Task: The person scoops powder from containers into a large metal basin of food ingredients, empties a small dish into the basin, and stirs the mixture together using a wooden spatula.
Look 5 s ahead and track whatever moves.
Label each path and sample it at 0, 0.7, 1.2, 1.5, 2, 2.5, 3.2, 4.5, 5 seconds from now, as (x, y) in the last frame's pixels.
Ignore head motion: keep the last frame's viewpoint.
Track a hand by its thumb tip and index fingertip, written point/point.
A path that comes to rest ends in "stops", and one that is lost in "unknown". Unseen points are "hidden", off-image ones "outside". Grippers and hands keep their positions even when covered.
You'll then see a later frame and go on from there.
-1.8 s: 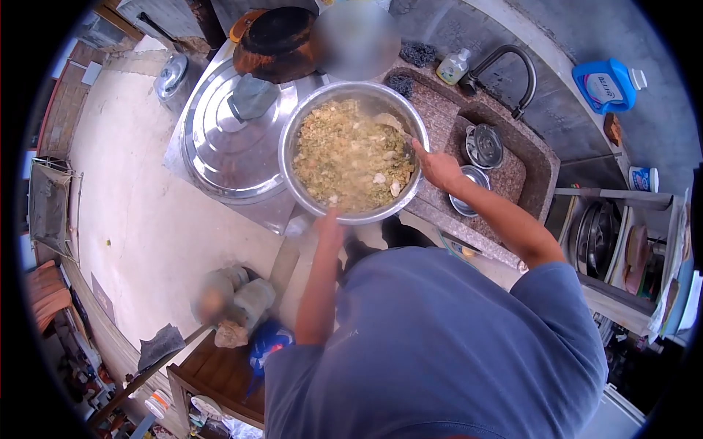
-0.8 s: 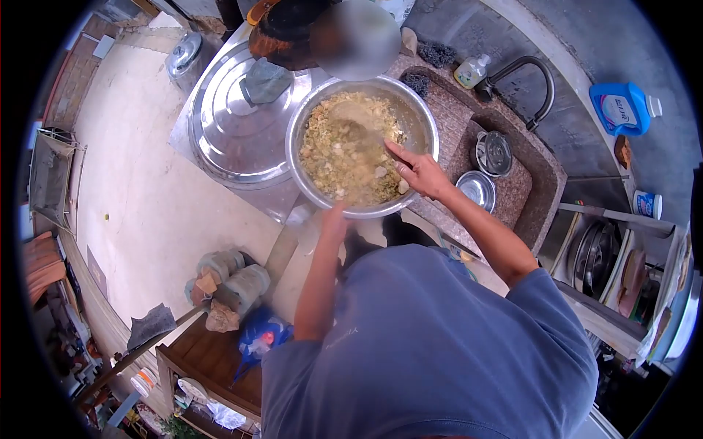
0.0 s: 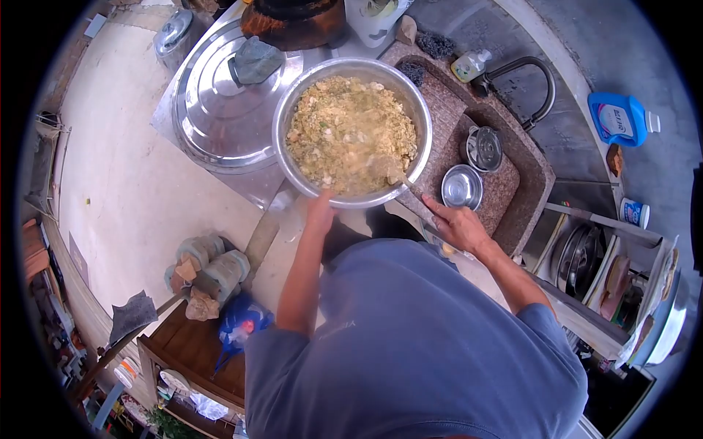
wooden spatula: (411, 187) (412, 179) (418, 176) (381, 154) (363, 182) (377, 127) (353, 119) (395, 154) (368, 137)
right hand: (438, 219)/(425, 197) (441, 207)/(424, 188) (445, 204)/(428, 183) (395, 181)/(387, 161) (393, 205)/(374, 186) (409, 153)/(388, 134) (389, 138)/(366, 121) (430, 188)/(412, 162) (386, 159)/(379, 140)

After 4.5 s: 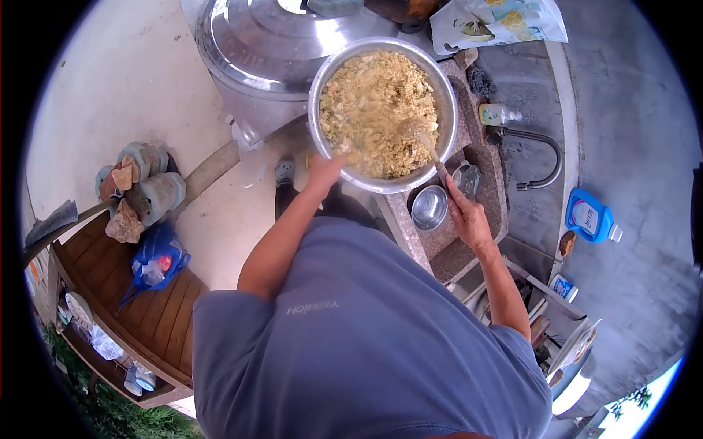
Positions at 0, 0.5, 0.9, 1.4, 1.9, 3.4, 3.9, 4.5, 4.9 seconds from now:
wooden spatula: (436, 160) (412, 131) (399, 176) (355, 141) (418, 150) (441, 118) (397, 140) (398, 130) (399, 153)
left hand: (340, 160)/(340, 163) (343, 159)/(342, 158) (344, 160)/(344, 159) (349, 159)/(349, 158) (345, 161)/(344, 160) (344, 160)/(343, 158) (346, 165)/(345, 161) (304, 211)/(285, 196) (251, 319)/(246, 322)
right hand: (450, 203)/(450, 176) (419, 159)/(420, 139) (410, 213)/(408, 186) (367, 174)/(360, 147) (434, 184)/(425, 164) (438, 134)/(441, 122) (406, 170)/(407, 146) (404, 160)/(404, 139) (408, 189)/(404, 163)

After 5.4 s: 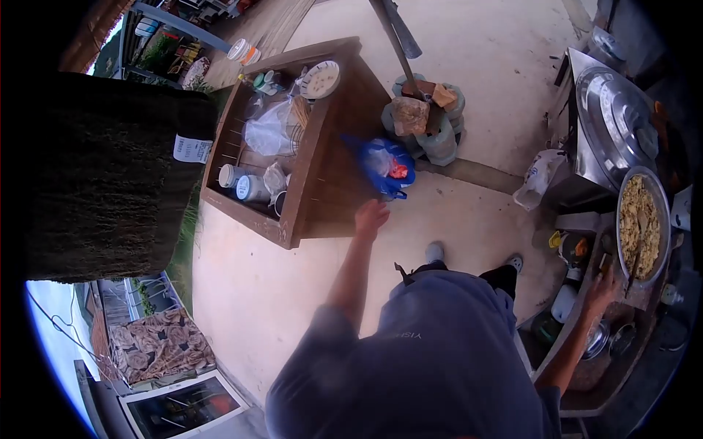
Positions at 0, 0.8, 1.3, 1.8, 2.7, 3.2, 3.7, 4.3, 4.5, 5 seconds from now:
wooden spatula: (636, 259) (636, 259) (636, 259) (636, 259) (640, 258) (657, 280) (670, 276) (674, 260) (660, 261) (664, 274)
small white patterned bowl: (320, 80) (320, 81) (338, 84) (518, 170) (652, 203) (683, 219) (683, 216) (679, 207) (681, 212) (679, 207)
left hand: (376, 201)/(377, 200) (317, 93)/(328, 98) (336, 102)/(336, 95) (496, 181)/(503, 166) (641, 193)/(646, 179) (679, 203)/(691, 191) (679, 203)/(688, 189) (672, 198)/(681, 182) (672, 203)/(681, 187) (670, 199)/(677, 182)
right hand: (603, 276)/(613, 265) (503, 311)/(511, 305) (479, 302)/(485, 294) (537, 324)/(544, 316) (634, 280)/(642, 273) (653, 307)/(658, 301) (660, 312)/(669, 305) (660, 296)/(673, 288) (654, 289)/(660, 281) (651, 309)/(665, 299)

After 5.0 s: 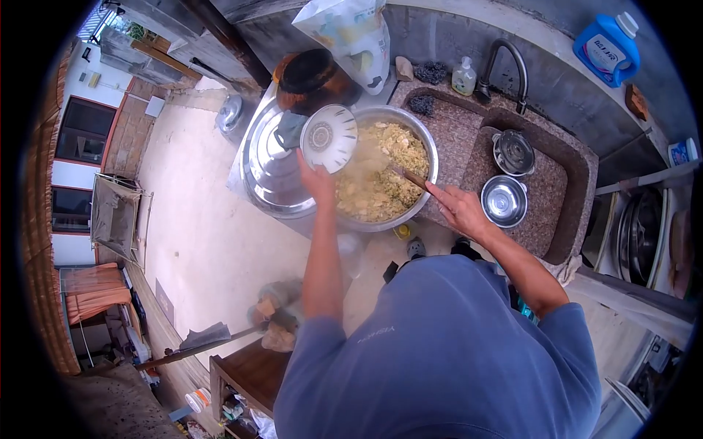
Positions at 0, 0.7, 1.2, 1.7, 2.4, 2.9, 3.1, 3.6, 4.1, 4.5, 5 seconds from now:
wooden spatula: (403, 172) (406, 192) (421, 207) (420, 185) (383, 171) (363, 152) (372, 173) (371, 145) (394, 182) (372, 155) (386, 166)
small white patterned bowl: (328, 138) (318, 138) (497, 170) (500, 202) (494, 196) stops
left hand: (317, 166)/(298, 149) (319, 167)/(302, 150) (477, 173)/(478, 173) (487, 205)/(484, 200) (359, 162)/(356, 155) (315, 192)/(320, 198) stops
right hand: (440, 204)/(428, 182) (433, 220)/(426, 200) (437, 226)/(427, 207) (449, 210)/(443, 205) (398, 189)/(390, 172) (366, 169)/(366, 160) (386, 189)/(378, 172) (379, 159)/(379, 153) (420, 198)/(399, 183) (384, 162)/(375, 153) (400, 178)/(388, 165)

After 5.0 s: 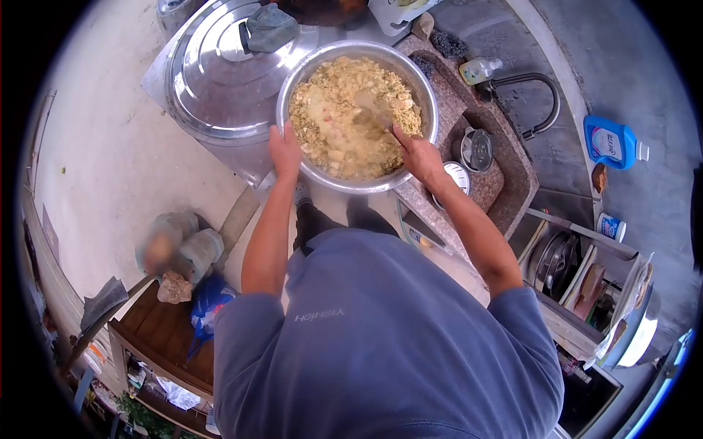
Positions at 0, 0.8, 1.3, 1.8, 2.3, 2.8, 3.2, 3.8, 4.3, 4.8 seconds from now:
wooden spatula: (388, 126) (398, 133) (396, 144) (414, 175) (428, 172) (413, 158) (384, 143) (379, 145) (362, 109) (410, 119)
right hand: (405, 148)/(395, 127) (415, 154)/(406, 136) (411, 166)/(405, 147) (436, 207)/(427, 185) (453, 203)/(445, 182) (431, 186)/(423, 163) (395, 174)/(394, 152) (409, 177)/(392, 152) (373, 138)/(372, 117) (424, 153)/(425, 129)

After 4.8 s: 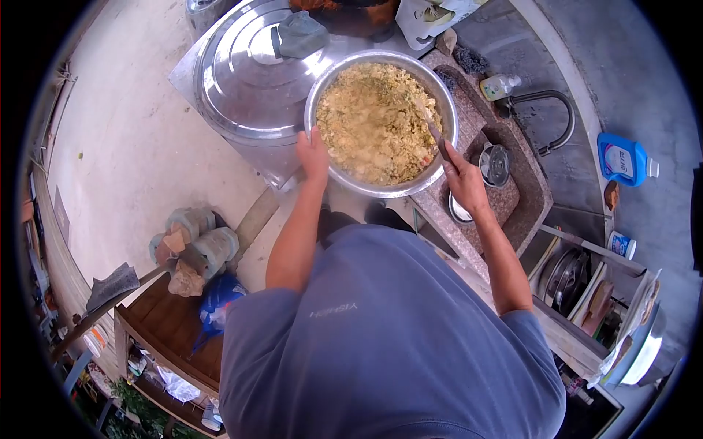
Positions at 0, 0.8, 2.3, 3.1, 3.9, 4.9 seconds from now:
wooden spatula: (434, 131) (359, 127) (397, 153) (405, 168) (425, 142) (384, 170)
left hand: (316, 127)/(314, 139) (309, 135)/(317, 146) (325, 140)/(321, 147) (323, 140)/(321, 145) (321, 136)/(321, 145) (314, 137)/(319, 147)
right hand: (446, 163)/(447, 141) (374, 160)/(370, 135) (401, 181)/(403, 163) (413, 195)/(414, 173) (455, 176)/(442, 153) (410, 193)/(395, 173)

